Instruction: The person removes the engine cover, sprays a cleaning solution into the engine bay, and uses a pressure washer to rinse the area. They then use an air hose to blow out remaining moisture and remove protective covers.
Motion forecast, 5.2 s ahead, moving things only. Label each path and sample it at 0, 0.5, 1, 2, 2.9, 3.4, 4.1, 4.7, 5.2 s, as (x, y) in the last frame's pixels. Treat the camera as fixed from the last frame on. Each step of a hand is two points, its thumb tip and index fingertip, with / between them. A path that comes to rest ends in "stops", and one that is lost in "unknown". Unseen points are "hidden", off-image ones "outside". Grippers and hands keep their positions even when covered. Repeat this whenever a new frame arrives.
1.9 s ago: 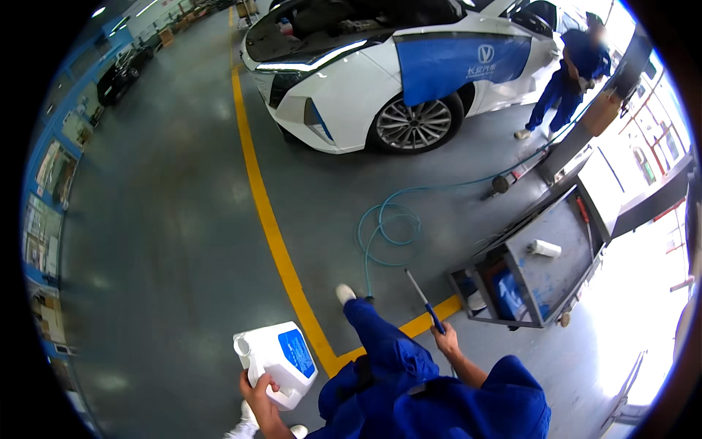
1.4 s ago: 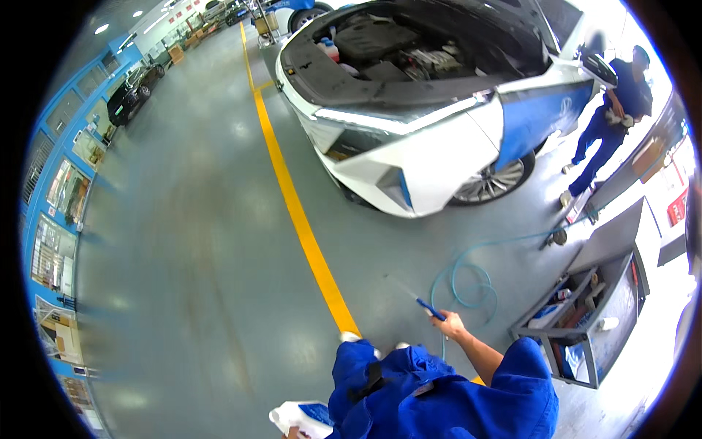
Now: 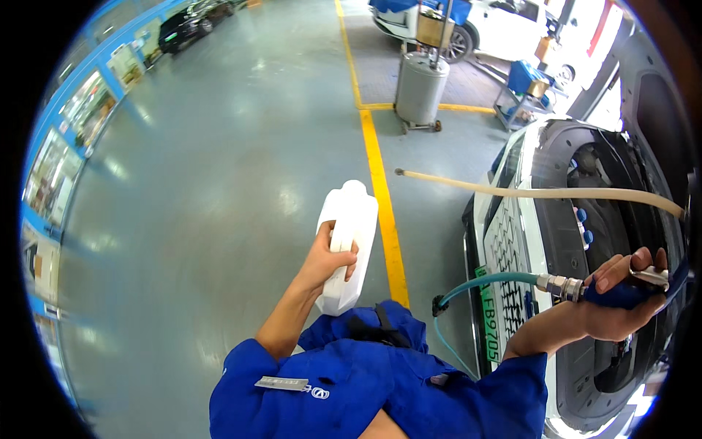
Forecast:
white plastic jug with blue label: (347, 246) (443, 106) (521, 97) (564, 94) (520, 87) (490, 74) (491, 71) (499, 93) (497, 114)
blue spray gun with metal wand and hose: (649, 288) (594, 83) (587, 69) (620, 106) (570, 75) (548, 61) (538, 68) (573, 103) (567, 126)
left hand: (355, 258)/(348, 224) (441, 113)/(448, 108) (519, 93)/(534, 108) (561, 78)/(569, 97) (509, 71)/(516, 87) (479, 57)/(483, 72) (481, 50)/(480, 64) (486, 71)/(489, 87) (484, 90)/(487, 112)
right hand: (658, 308)/(657, 243) (592, 97)/(582, 85) (584, 61)/(586, 81) (619, 101)/(617, 109) (568, 69)/(559, 72) (545, 52)/(532, 54) (533, 59)/(519, 58) (570, 96)/(562, 101) (568, 114)/(562, 122)

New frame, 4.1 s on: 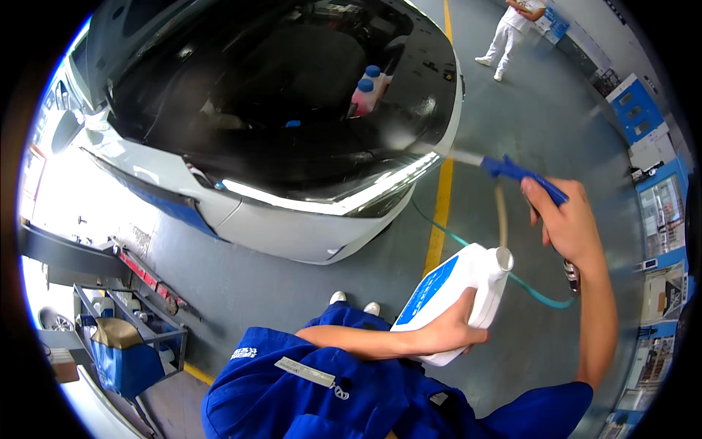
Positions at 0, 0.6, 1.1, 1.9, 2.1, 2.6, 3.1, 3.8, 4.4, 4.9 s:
white plastic jug with blue label: (452, 302) (473, 238) (514, 191) (518, 112) (514, 96) (503, 59) (488, 47) (462, 21) (450, 11) (447, 14)
blue spray gun with metal wand and hose: (510, 170) (503, 91) (526, 98) (513, 42) (509, 33) (471, 7) outside outside outside outside
left hand: (486, 335)/(484, 307) (507, 265)/(498, 242) (543, 205)/(530, 191) (545, 116)/(532, 112) (538, 99)/(526, 96) (521, 59)/(507, 58) (507, 45)/(495, 44) (478, 16)/(464, 18) (464, 6)/(448, 7) (462, 7)/(442, 8)
right hand: (526, 185)/(532, 212) (507, 96)/(515, 107) (538, 96)/(541, 103) (518, 43)/(520, 51) (511, 34)/(517, 43) (478, 7)/(479, 14) outside/(477, 5) outside outside outside

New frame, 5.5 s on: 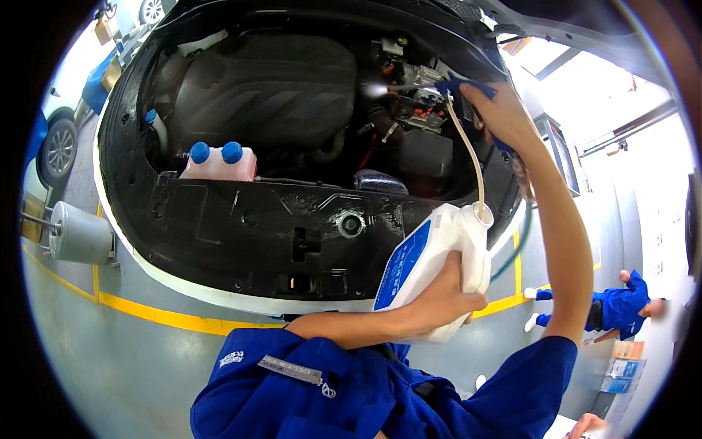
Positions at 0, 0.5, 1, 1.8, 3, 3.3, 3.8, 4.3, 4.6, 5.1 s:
white plastic jug with blue label: (435, 271) (425, 301) (417, 318) (452, 281) (507, 217) (505, 232) (523, 204) (523, 189) (515, 191) (497, 175)
blue spray gun with metal wand and hose: (456, 87) (453, 166) (508, 187) (546, 135) (557, 124) (555, 136) (558, 95) (550, 67) (543, 87) (484, 35)
left hand: (485, 300)/(470, 257) (469, 340)/(467, 295) (455, 370)/(458, 323) (491, 314)/(486, 270) (543, 236)/(523, 215) (541, 251)/(524, 228) (555, 221)/(535, 196) (553, 199)/(534, 178) (548, 198)/(529, 180) (517, 181)/(505, 160)
right hand: (464, 90)/(477, 111) (477, 178)/(487, 182) (527, 196)/(531, 221) (554, 145)/(551, 168) (564, 129)/(564, 147) (560, 139)/(559, 153) (563, 101)/(562, 105) (556, 74)/(553, 86) (549, 91)/(547, 104) (491, 40)/(488, 48)

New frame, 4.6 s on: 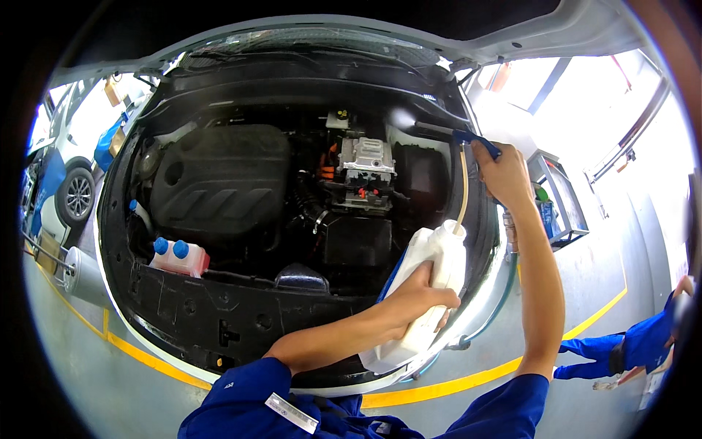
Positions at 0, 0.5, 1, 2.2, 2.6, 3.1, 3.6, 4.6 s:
white plastic jug with blue label: (417, 296) (360, 290) (216, 276) (132, 259) (159, 271) (204, 293) (226, 286) (144, 254)
blue spray gun with metal wand and hose: (471, 138) (347, 103) (262, 89) (130, 144) (203, 106) (261, 111) (295, 133) (134, 103)
left hand: (460, 304)/(452, 274) (382, 298)/(383, 265) (220, 294)/(244, 254) (127, 263)/(145, 244) (156, 283)/(178, 255) (207, 314)/(233, 283) (237, 297)/(260, 271) (141, 258)/(160, 240)
right hand: (477, 142)/(483, 159) (349, 109)/(365, 116) (253, 95)/(284, 103) (126, 147)/(140, 144) (196, 109)/(219, 108) (258, 114)/(282, 123) (291, 138)/(314, 144) (131, 107)/(147, 107)

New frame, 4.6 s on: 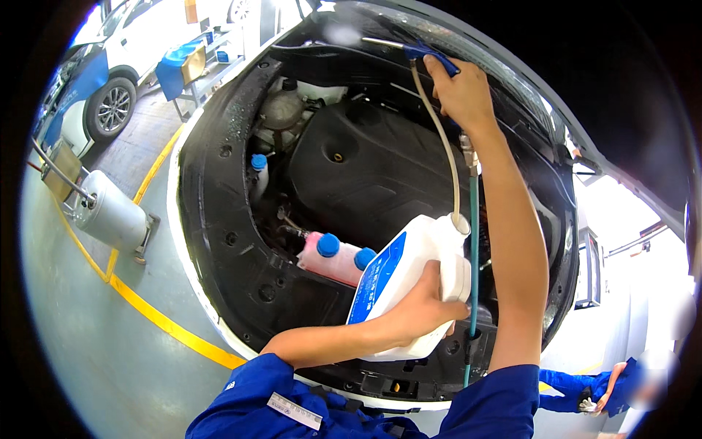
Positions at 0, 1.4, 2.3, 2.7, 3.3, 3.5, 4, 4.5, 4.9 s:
white plastic jug with blue label: (410, 288) (481, 405) (447, 399) (448, 387) (430, 359) (397, 348) (339, 310) (329, 311) (321, 337)
blue spray gun with metal wand and hose: (423, 54) (541, 300) (519, 275) (515, 253) (490, 193) (474, 174) (411, 123) (361, 93) (344, 114)
left hand: (468, 309)/(451, 277) (509, 433)/(510, 408) (477, 436)/(479, 396) (476, 417)/(472, 378) (462, 394)/(458, 355) (435, 383)/(436, 335) (379, 352)/(383, 304) (366, 360)/(373, 309) (352, 401)/(367, 353)
right hand: (429, 59)/(432, 73) (546, 317)/(551, 305) (522, 292)/(530, 282) (516, 265)/(518, 259) (496, 204)/(496, 215) (479, 185)/(478, 203) (419, 126)/(425, 145) (365, 96)/(384, 120) (350, 124)/(376, 147)

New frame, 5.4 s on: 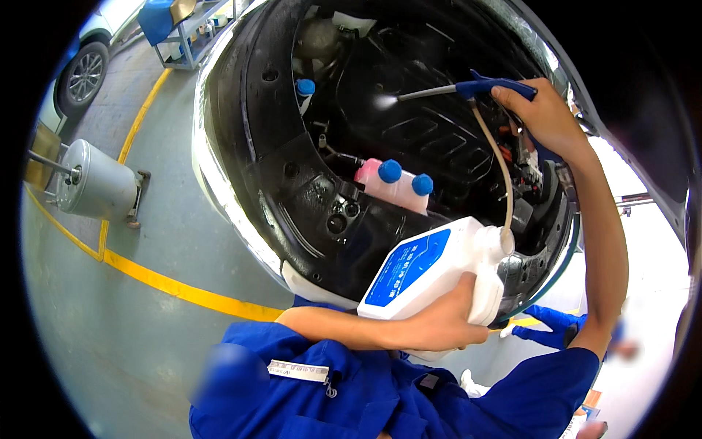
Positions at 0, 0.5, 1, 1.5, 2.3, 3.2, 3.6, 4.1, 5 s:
white plastic jug with blue label: (434, 281) (431, 293) (429, 303) (440, 310) (443, 325) (394, 359) (292, 354) (166, 287) (133, 167)
blue spray gun with metal wand and hose: (484, 87) (486, 117) (517, 165) (530, 165) (533, 239) (485, 236) (413, 120) (400, 182) (327, 112)
left hand: (485, 331)/(478, 284) (476, 346)/(471, 297) (468, 356)/(469, 310) (468, 364)/(470, 318) (463, 379)/(466, 348) (417, 400)/(418, 354) (297, 389)/(295, 345) (170, 308)/(166, 294) (137, 172)/(134, 172)
right hand: (496, 94)/(504, 112) (501, 126)/(511, 140) (528, 172)/(537, 184) (545, 180)/(545, 199) (545, 252)/(542, 263) (501, 254)/(497, 268) (423, 139)/(423, 147) (416, 196)/(413, 222) (308, 113)/(322, 132)

